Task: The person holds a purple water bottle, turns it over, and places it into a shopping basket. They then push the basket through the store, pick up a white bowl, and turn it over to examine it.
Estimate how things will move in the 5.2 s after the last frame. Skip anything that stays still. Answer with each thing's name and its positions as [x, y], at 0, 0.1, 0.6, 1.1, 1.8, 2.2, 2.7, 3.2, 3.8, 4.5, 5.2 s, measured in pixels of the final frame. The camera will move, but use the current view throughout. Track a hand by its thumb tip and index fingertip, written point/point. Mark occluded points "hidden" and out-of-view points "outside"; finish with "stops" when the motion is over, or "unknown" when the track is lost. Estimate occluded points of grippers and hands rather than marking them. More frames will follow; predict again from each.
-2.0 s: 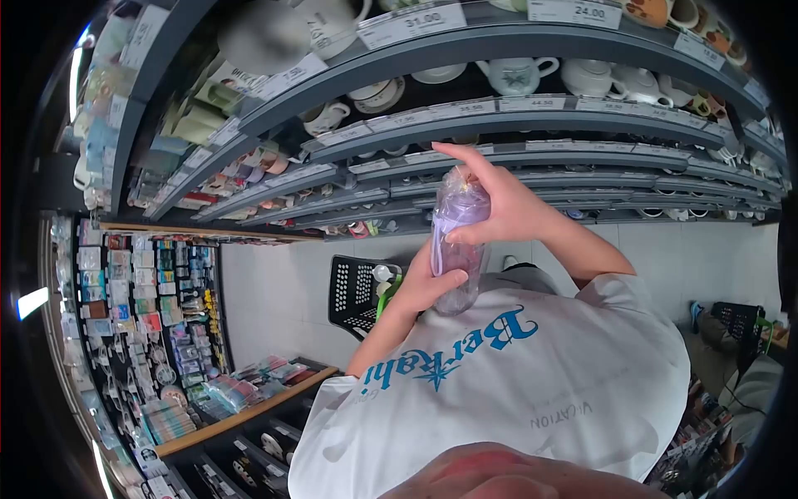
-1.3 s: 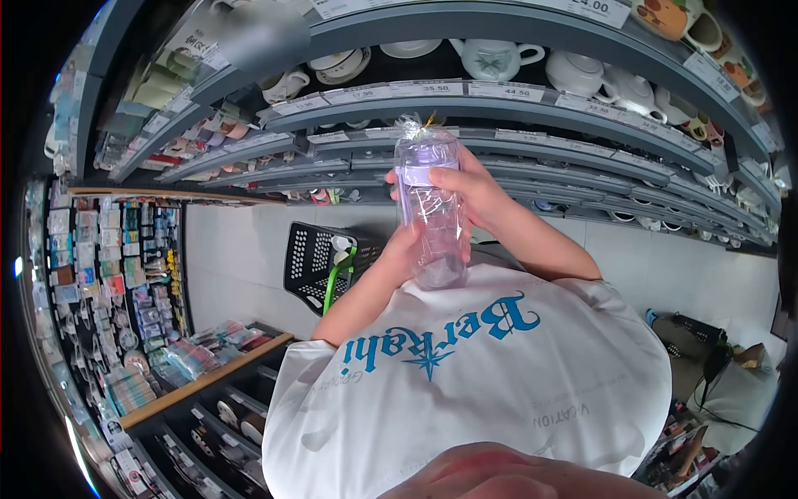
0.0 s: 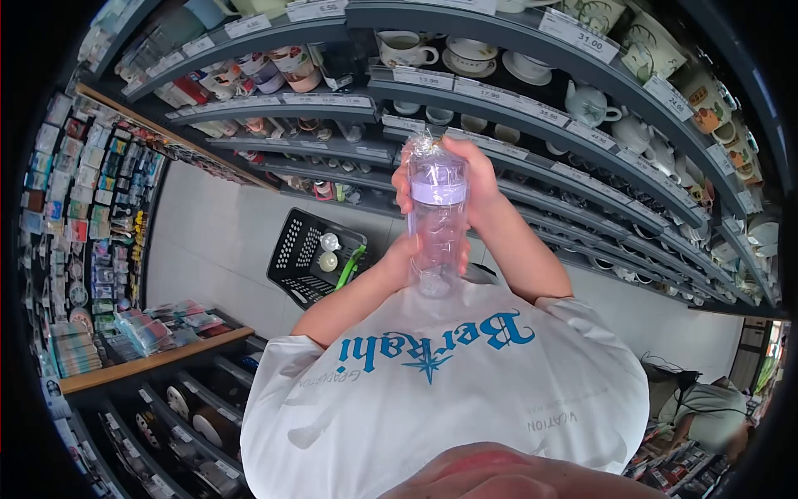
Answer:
clear water bottle with purple lid: [438, 220] [424, 224] [388, 253] [384, 261] [402, 258] [394, 255] [388, 257] [381, 259] [375, 258] [377, 253] [381, 252]
left hand: [416, 242]/[468, 230] [401, 244]/[453, 233] [368, 265]/[421, 259] [351, 243]/[415, 260] [369, 237]/[430, 259] [365, 235]/[423, 252] [365, 236]/[415, 256] [356, 237]/[410, 258] unknown
right hand: [450, 135]/[408, 161] [434, 148]/[395, 171] [397, 182]/[363, 200] [396, 187]/[360, 206] [426, 183]/[384, 201] [410, 180]/[373, 200] [398, 181]/[363, 204] [395, 184]/[357, 204] [394, 180]/[356, 202] stops

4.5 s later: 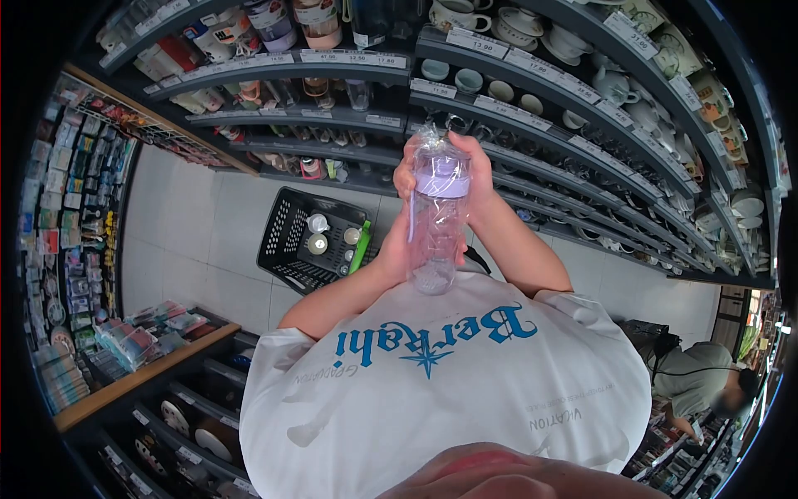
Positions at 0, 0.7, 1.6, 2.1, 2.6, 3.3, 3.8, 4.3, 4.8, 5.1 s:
clear water bottle with purple lid: [439, 216] [442, 215] [445, 215] [447, 215] [450, 210] [445, 188] [462, 171] [462, 163] stops
left hand: [404, 193]/[461, 216] [409, 193]/[464, 217] [412, 195]/[467, 217] [415, 194]/[470, 218] [421, 190]/[473, 214] [421, 178]/[467, 192] [441, 157]/[483, 176] [438, 151]/[486, 167] [435, 152]/[483, 166] [442, 150]/[489, 166]
right hand: [458, 132]/[414, 152] [461, 133]/[418, 153] [468, 133]/[425, 154] [470, 135]/[427, 154] [471, 130]/[431, 148] [456, 201]/[438, 214] [505, 243]/[503, 244] [520, 256]/[517, 256] [524, 254]/[517, 250] [520, 263]/[515, 260]

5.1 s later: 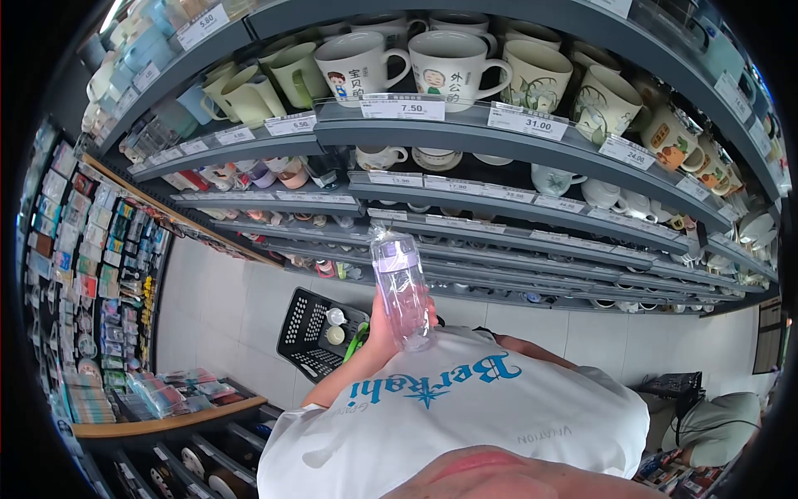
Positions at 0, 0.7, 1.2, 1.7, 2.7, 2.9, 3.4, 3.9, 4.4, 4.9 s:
clear water bottle with purple lid: [401, 287] [402, 289] [391, 292] [381, 292] [373, 288] stops
black smartphone: hidden hidden hidden hidden hidden hidden [520, 330] [515, 287] [513, 279] [515, 275]
left hand: [380, 281]/[426, 290] [381, 284]/[425, 291] [368, 286]/[414, 292] [359, 286]/[404, 291] [353, 284]/[397, 288] stops
right hand: [497, 359]/[493, 356] [459, 336]/[458, 334] [480, 341]/[481, 337] [502, 352]/[505, 349] [500, 349]/[500, 354] [507, 350]/[506, 355] [527, 354]/[533, 327] [514, 314]/[533, 279] [514, 305]/[533, 270] [513, 303]/[534, 268]

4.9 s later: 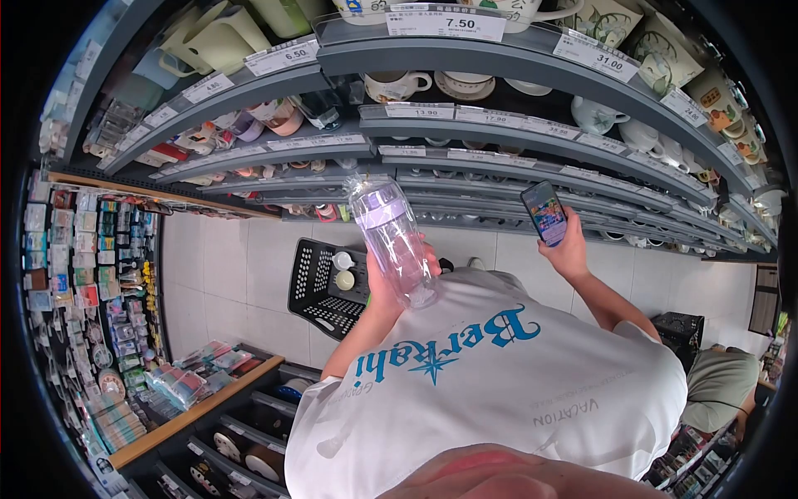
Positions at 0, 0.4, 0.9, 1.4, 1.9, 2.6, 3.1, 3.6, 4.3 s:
clear water bottle with purple lid: [393, 241] [394, 238] [398, 240] [400, 238] [399, 239] [410, 226] [444, 223] [463, 206] [512, 199]
black smartphone: [545, 213] [535, 251] hidden hidden hidden hidden hidden hidden hidden
left hand: [370, 239]/[422, 237] [371, 236]/[422, 235] [374, 237]/[424, 236] [374, 236]/[427, 235] [370, 238]/[425, 236] [370, 225]/[438, 220] [390, 216]/[465, 202] [422, 210]/[456, 184] [479, 229]/[485, 176]
right hand: [543, 243]/[565, 207] [543, 276]/[543, 244] [557, 294]/[543, 289] [540, 271]/[529, 266] [518, 263]/[509, 258] [487, 227]/[477, 218] [479, 279]/[487, 179] [461, 311]/[501, 214] [487, 308]/[561, 215]

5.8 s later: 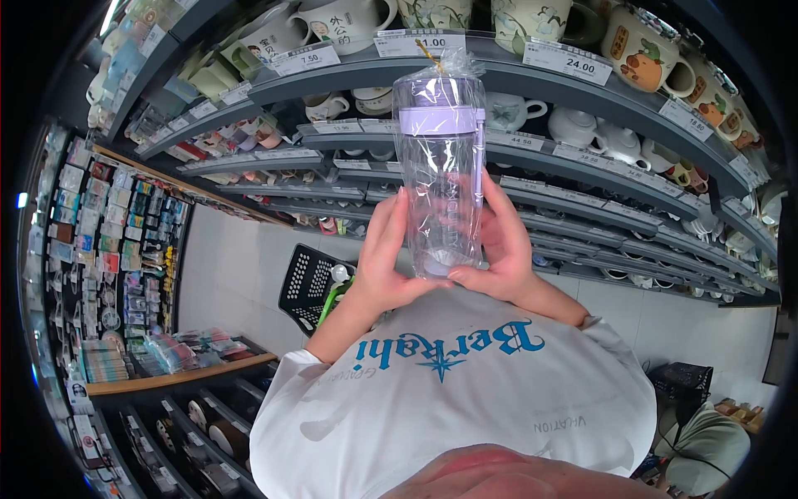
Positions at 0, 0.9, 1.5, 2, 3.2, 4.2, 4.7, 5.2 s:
clear water bottle with purple lid: [443, 172] [441, 178] [436, 184] [440, 189] [443, 193] [423, 190] [421, 193] [416, 190]
left hand: [452, 280]/[407, 188] [451, 267]/[405, 195] [442, 263]/[403, 201] [439, 260]/[407, 208] [435, 256]/[412, 214] [424, 256]/[390, 212] stops
right hand: [452, 276]/[480, 170] [451, 283]/[479, 176] [448, 286]/[475, 181] [449, 287]/[478, 187] [451, 285]/[475, 191] [440, 281]/[453, 183] [438, 284]/[452, 187] [433, 284]/[450, 188]

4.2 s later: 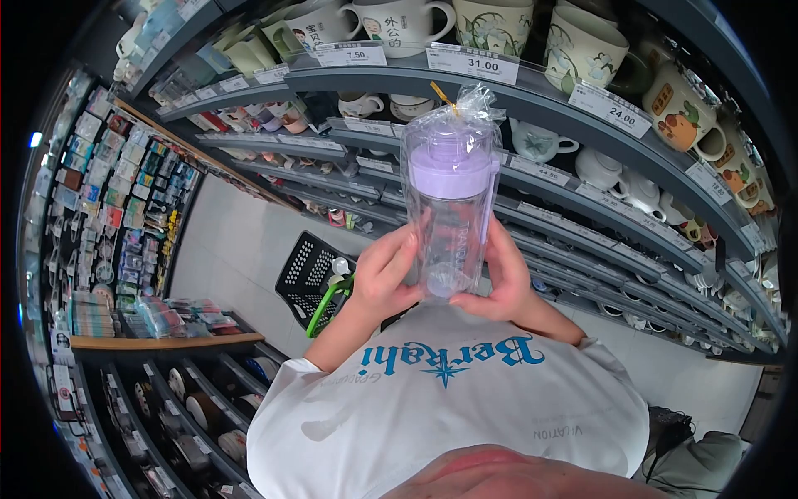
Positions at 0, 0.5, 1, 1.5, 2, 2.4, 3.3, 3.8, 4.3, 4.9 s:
clear water bottle with purple lid: [450, 210] [448, 212] [444, 208] [441, 205] [435, 212] [442, 216] [431, 214] [429, 209] [430, 207] [440, 203]
left hand: [438, 272]/[417, 227] [435, 276]/[413, 230] [437, 277]/[412, 230] [438, 276]/[410, 222] [439, 279]/[398, 210] [444, 285]/[406, 212] [447, 287]/[409, 209] [457, 286]/[424, 211] [456, 283]/[424, 208] [440, 293]/[425, 205]
right hand: [451, 300]/[481, 209] [449, 303]/[480, 212] [444, 301]/[478, 213] [443, 298]/[474, 207] [441, 310]/[470, 223] [443, 313]/[478, 246] [437, 312]/[456, 247] [442, 302]/[448, 255] [446, 300]/[446, 270] [451, 297]/[450, 270]

